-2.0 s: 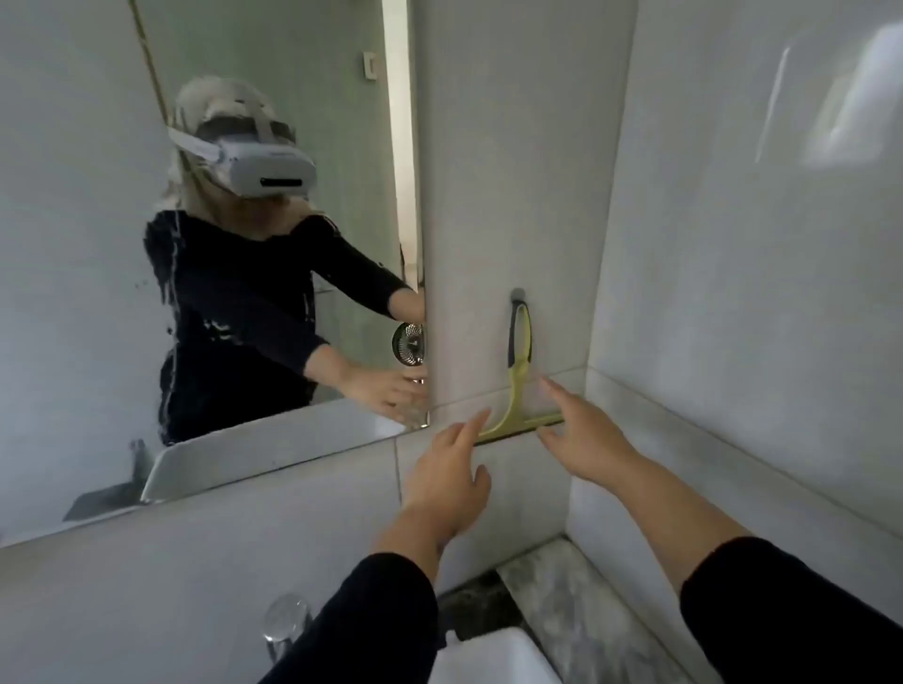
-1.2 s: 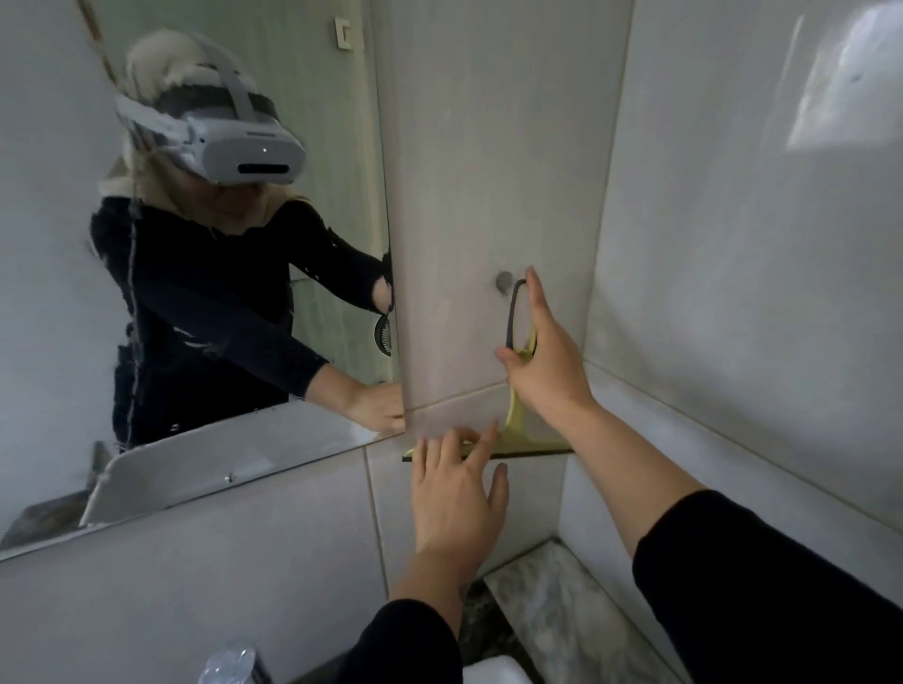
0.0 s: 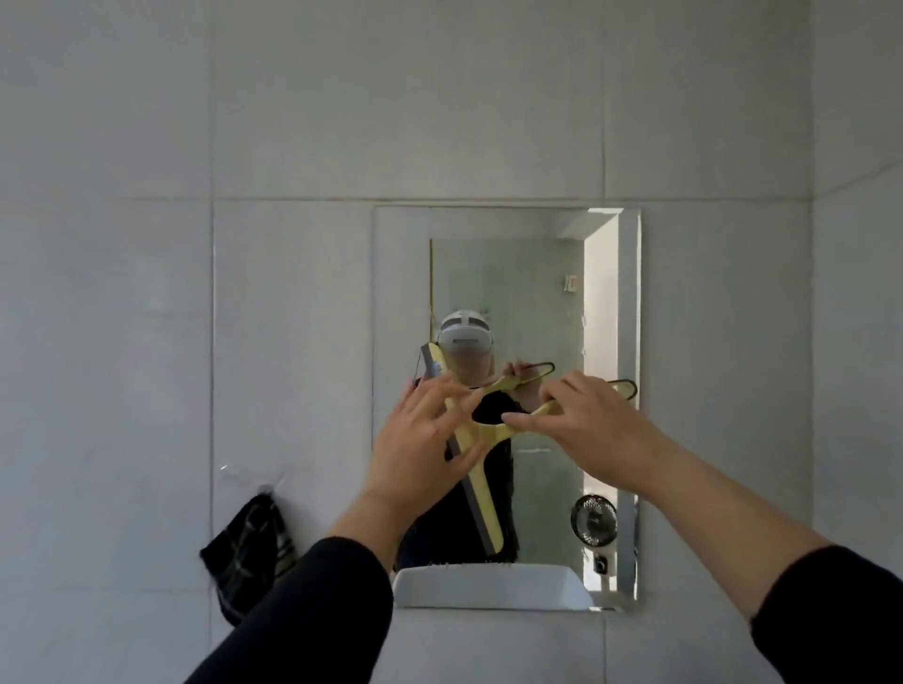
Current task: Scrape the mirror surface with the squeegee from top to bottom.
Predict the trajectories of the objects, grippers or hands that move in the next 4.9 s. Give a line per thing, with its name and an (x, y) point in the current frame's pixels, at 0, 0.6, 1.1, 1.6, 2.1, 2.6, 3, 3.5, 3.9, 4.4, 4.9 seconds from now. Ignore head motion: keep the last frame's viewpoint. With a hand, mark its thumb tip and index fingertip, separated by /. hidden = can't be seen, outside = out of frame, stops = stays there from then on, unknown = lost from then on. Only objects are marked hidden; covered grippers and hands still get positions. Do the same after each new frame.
yellow squeegee: (519, 424) (436, 235) (411, 232) (477, 238) (538, 245) (615, 251) (622, 267) (612, 310) (583, 335) (513, 336) (440, 344)
left hand: (488, 439)/(482, 394) (413, 362)/(389, 316) (438, 404)/(419, 338) (436, 404)/(420, 335) (510, 415)/(504, 350) (511, 405)/(509, 342) (513, 409)/(510, 344) (513, 408)/(508, 344) (470, 417)/(458, 353) (444, 429)/(420, 366) (426, 430)/(407, 370)
right hand: (569, 436)/(509, 415) (442, 222)/(413, 203) (417, 226)/(387, 209) (487, 231)/(456, 214) (554, 238)/(519, 220) (632, 257)/(603, 223) (638, 272)/(626, 237) (614, 331)/(617, 286) (581, 340)/(599, 310) (491, 351)/(525, 317) (431, 355)/(450, 316)

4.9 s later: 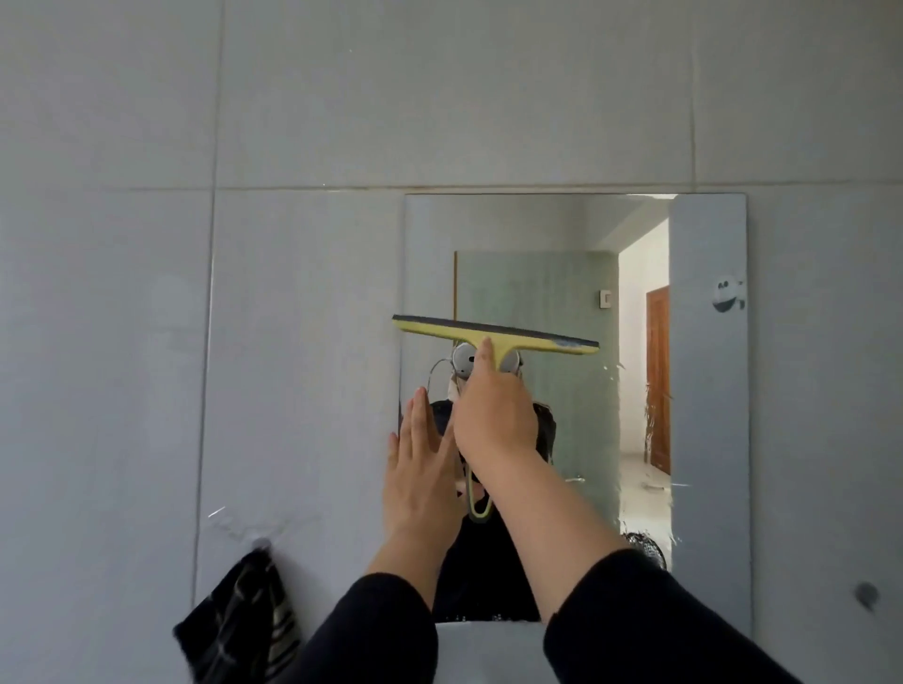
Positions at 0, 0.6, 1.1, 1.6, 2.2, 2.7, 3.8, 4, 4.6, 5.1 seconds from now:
yellow squeegee: (487, 364) (513, 379) (586, 410) (689, 424) (724, 451) (691, 488) (526, 505) (502, 508) (505, 530) (574, 541)
left hand: (466, 474)/(446, 398) (446, 419)/(419, 378) (493, 416)/(483, 358) (478, 432)/(482, 364) (469, 436)/(479, 366) (476, 434)/(480, 365) (445, 411)/(434, 365) (447, 417)/(439, 372) (462, 456)/(445, 377) (463, 452)/(446, 378)
right hand: (475, 377)/(499, 328) (535, 406)/(498, 347) (625, 424)/(556, 380) (737, 441)/(656, 391) (755, 491)/(714, 423) (690, 519)/(702, 460) (514, 536)/(530, 473) (495, 553)/(499, 475) (532, 565)/(483, 500) (616, 565)/(544, 507)

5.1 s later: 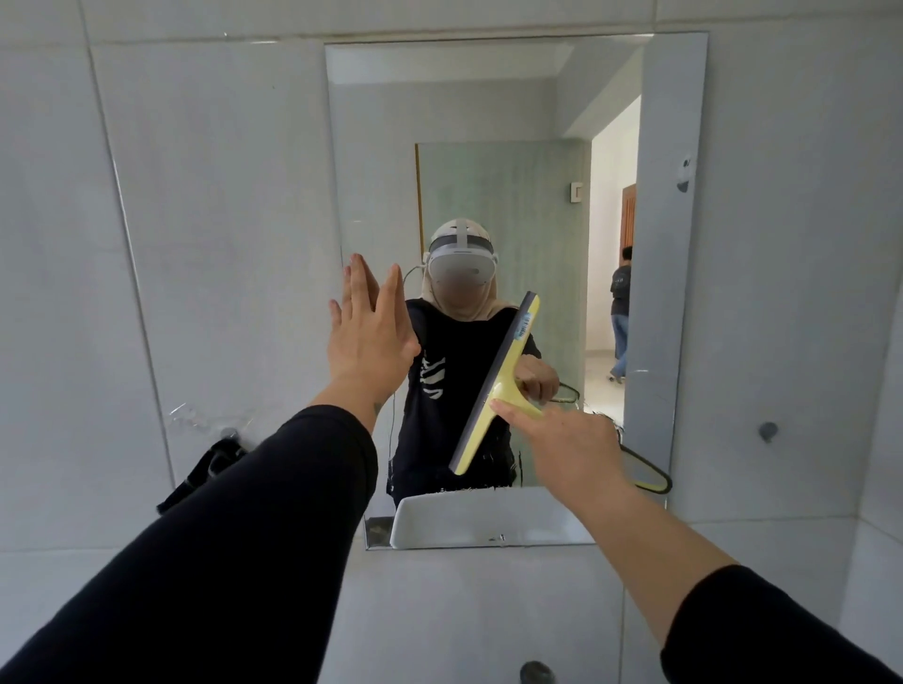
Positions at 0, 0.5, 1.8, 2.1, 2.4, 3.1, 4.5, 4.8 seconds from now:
yellow squeegee: (516, 403) (597, 410) (617, 512) (592, 520) (554, 525) (473, 525) (497, 546) (559, 533)
left hand: (413, 335)/(390, 261) (493, 374)/(500, 307) (499, 388)/(504, 313) (497, 386)/(501, 317) (438, 410)/(434, 348) (422, 413)/(417, 351) (427, 474)/(408, 401) (421, 474)/(407, 401)
right hand: (553, 420)/(489, 377) (639, 435)/(572, 384) (610, 533)/(626, 490) (584, 543)/(602, 497) (544, 546)/(563, 498) (463, 547)/(483, 494) (526, 574)/(480, 519) (591, 558)/(528, 520)

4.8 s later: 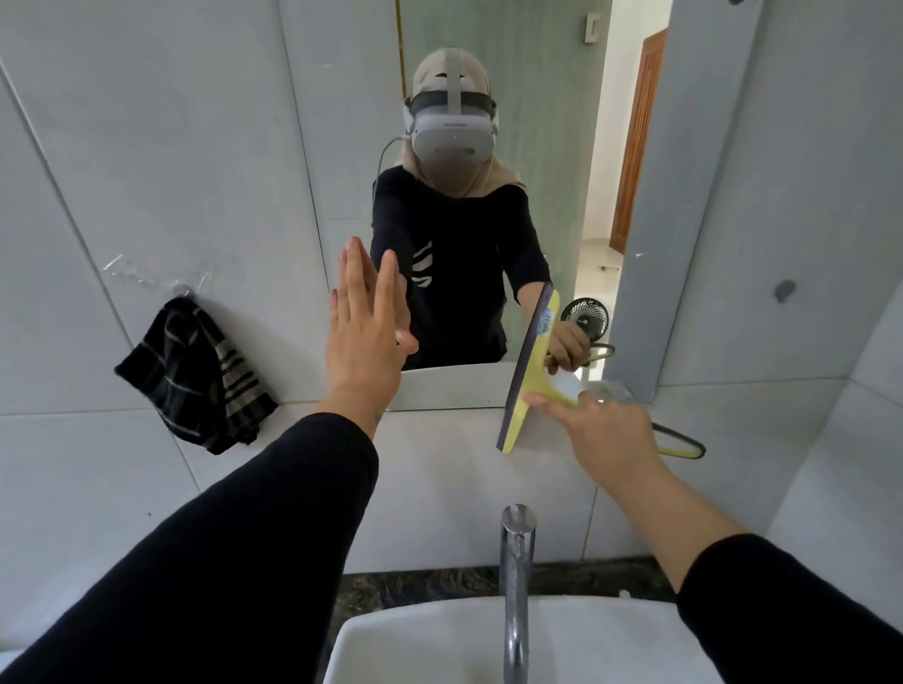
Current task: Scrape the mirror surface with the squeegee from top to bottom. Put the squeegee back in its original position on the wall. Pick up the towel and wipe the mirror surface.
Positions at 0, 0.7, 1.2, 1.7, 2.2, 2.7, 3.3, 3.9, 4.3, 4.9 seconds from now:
yellow squeegee: (550, 391) (729, 422) (781, 445) (799, 399) (796, 408) (775, 392) (775, 383) stops
black plaid towel: (195, 374) (195, 374) (195, 374) (195, 374) (195, 374) (195, 374) (195, 374) (195, 374) (163, 367) (181, 334)
left hand: (404, 336)/(384, 253) (575, 362)/(573, 284) (644, 355)/(650, 345) (639, 373)/(639, 375) (682, 442)/(677, 420) (683, 460)/(678, 415) (643, 454)/(636, 401) (252, 385)/(248, 329) (177, 373)/(147, 326) (138, 317)/(166, 302)
right hand: (579, 416)/(518, 382) (770, 410)/(706, 378) (786, 409)/(741, 397) (808, 318)/outside (783, 348)/(813, 279) (757, 349)/(787, 290) (742, 387)/(740, 332) (335, 378)/(327, 340) (204, 379)/(189, 324) (251, 294)/(204, 263)

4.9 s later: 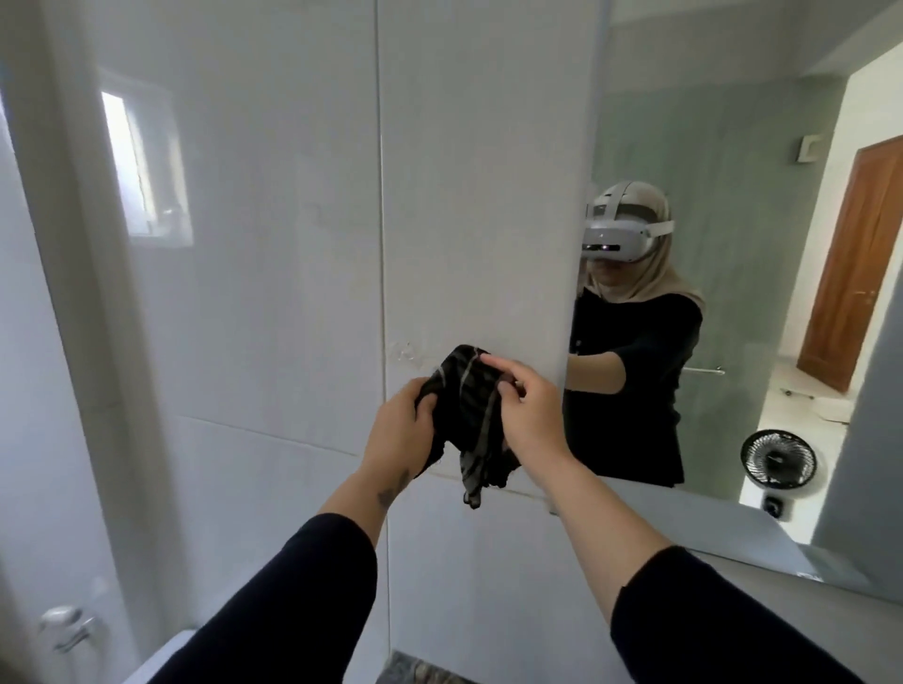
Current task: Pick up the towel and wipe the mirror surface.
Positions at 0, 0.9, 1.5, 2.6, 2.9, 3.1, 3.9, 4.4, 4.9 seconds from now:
black plaid towel: (470, 416) (885, 70) (725, 11) outside outside (772, 84) outside outside (756, 256)
left hand: (427, 392)/(444, 382) (692, 178)/(679, 143) (624, 245)/(575, 179) (689, 274)/(609, 173) (674, 271)/(612, 169) (657, 269)/(609, 171) (674, 320)/(622, 220) (666, 334)/(624, 220) (601, 372)/(549, 273)
right hand: (507, 386)/(479, 356) (825, 118)/(842, 24) (625, 15)/outside outside (836, 61)/outside (652, 93)/(673, 23) (888, 148)/outside outside (660, 256)/(654, 204)

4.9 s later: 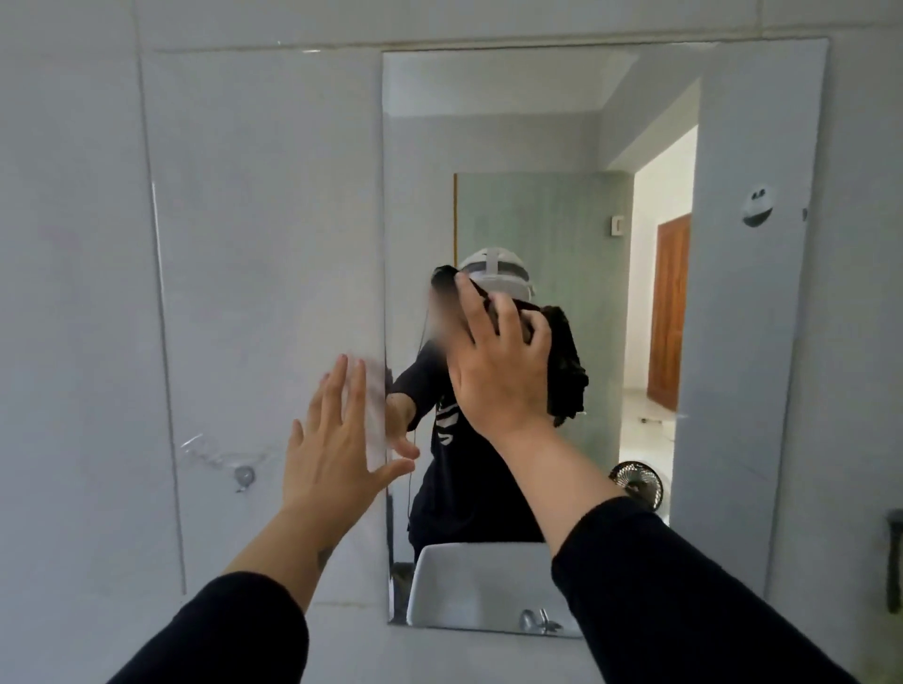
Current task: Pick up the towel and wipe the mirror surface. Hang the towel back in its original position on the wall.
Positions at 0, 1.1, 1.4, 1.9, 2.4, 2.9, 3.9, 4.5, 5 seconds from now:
black plaid towel: (515, 343) (762, 433) (748, 491) (551, 470) (476, 527) (666, 533) (541, 589) (310, 628) (249, 623)
left hand: (417, 457)/(352, 356) (473, 492)/(394, 390) (475, 493)/(395, 390) (420, 514)/(368, 421) (396, 562)/(349, 469) (451, 572)/(374, 475) (397, 560)/(382, 492) (280, 573)/(296, 554) (179, 582)/(232, 553)
right hand: (458, 335)/(444, 286) (741, 411)/(755, 366) (725, 469)/(744, 428) (507, 457)/(484, 420) (436, 547)/(390, 525) (624, 521)/(615, 482) (502, 587)/(475, 549) (326, 585)/(295, 547) (267, 543)/(256, 497)

